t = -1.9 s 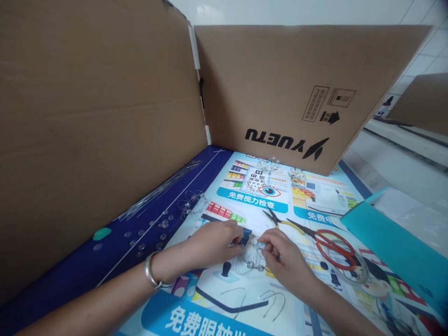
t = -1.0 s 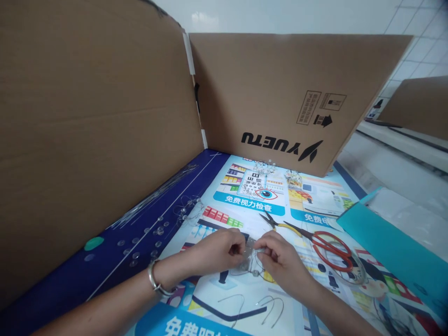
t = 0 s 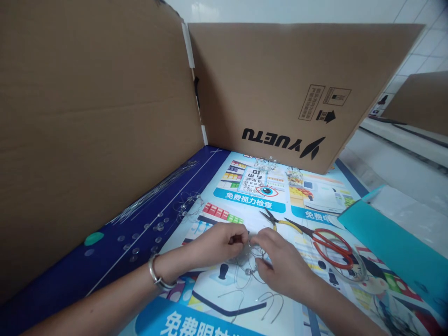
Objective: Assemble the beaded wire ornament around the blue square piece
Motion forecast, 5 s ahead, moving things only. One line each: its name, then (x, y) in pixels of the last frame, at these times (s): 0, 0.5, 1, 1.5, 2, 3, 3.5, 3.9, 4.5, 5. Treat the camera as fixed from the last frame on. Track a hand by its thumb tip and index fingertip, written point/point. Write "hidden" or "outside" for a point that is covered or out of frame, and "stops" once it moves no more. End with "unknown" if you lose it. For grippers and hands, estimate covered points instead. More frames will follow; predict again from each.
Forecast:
left hand: (240, 246)/(245, 250) (236, 246)/(242, 248) (232, 249)/(242, 251) (232, 267)/(235, 270) (231, 266)/(230, 263) (230, 250)/(234, 240) (227, 257)/(230, 235) (231, 254)/(231, 233) stops
right hand: (263, 260)/(250, 243) (264, 251)/(262, 247) (270, 247)/(256, 242) (274, 246)/(262, 233) (273, 237)/(264, 230) (271, 236)/(264, 232) (269, 238)/(263, 234) (272, 237)/(265, 232) (273, 239)/(265, 234) (273, 242)/(266, 238)

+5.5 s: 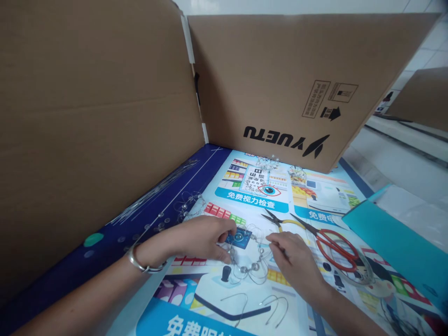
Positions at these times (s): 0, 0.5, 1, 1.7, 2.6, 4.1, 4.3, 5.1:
left hand: (231, 262)/(233, 238) (230, 263)/(232, 240) (230, 262)/(234, 237) (233, 250)/(233, 239) (228, 264)/(234, 242) (225, 267)/(233, 243) stops

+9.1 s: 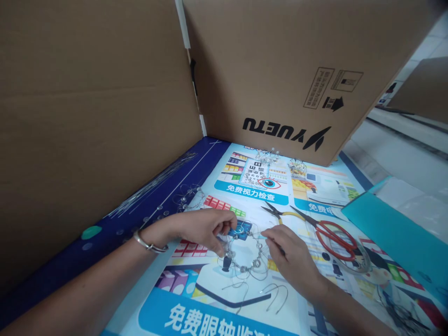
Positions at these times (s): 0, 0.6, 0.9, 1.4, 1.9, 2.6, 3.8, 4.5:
beaded wire ornament: (244, 251) (244, 252) (244, 252) (244, 252) (244, 253) (244, 253) (245, 253) (253, 239)
left hand: (223, 258)/(232, 233) (223, 258)/(232, 233) (222, 259)/(232, 233) (224, 258)/(232, 234) (222, 258)/(232, 233) (221, 253)/(237, 236) (236, 244)/(241, 249) (243, 209)/(242, 222)
right hand: (272, 241)/(263, 235) (272, 241)/(262, 234) (273, 242)/(262, 236) (274, 241)/(262, 235) (276, 241)/(262, 235) (273, 250)/(256, 245) (267, 252)/(257, 253) (275, 231)/(274, 243)

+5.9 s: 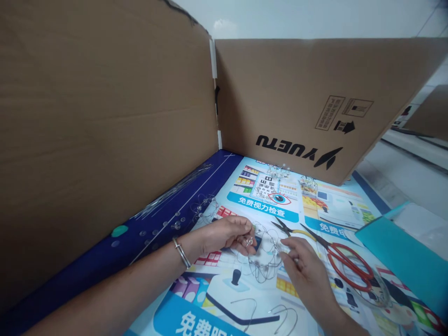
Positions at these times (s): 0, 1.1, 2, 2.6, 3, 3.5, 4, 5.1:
left hand: (254, 226)/(254, 237) (252, 233)/(254, 234) (249, 249)/(242, 249) (252, 241)/(247, 244) (252, 239)/(246, 240) (250, 238)/(246, 240) (254, 251)/(250, 239) (256, 241)/(253, 236)
right hand: (286, 254)/(283, 245) (281, 247)/(276, 249) (282, 248)/(278, 251) (286, 246)/(281, 253) (285, 247)/(281, 251) (285, 248)/(281, 251) (285, 250)/(280, 254) (281, 253)/(277, 256)

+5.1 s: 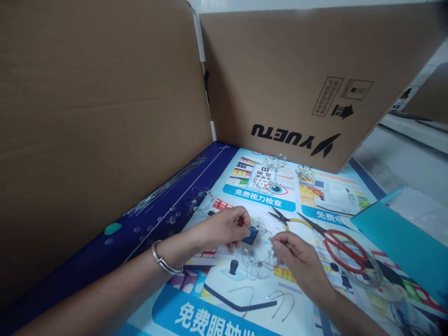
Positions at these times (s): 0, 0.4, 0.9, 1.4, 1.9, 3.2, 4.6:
right hand: (278, 243)/(274, 246) (277, 243)/(274, 248) (276, 242)/(274, 247) (279, 240)/(276, 247) (278, 241)/(276, 248) (277, 241)/(276, 251) (280, 243)/(279, 231)

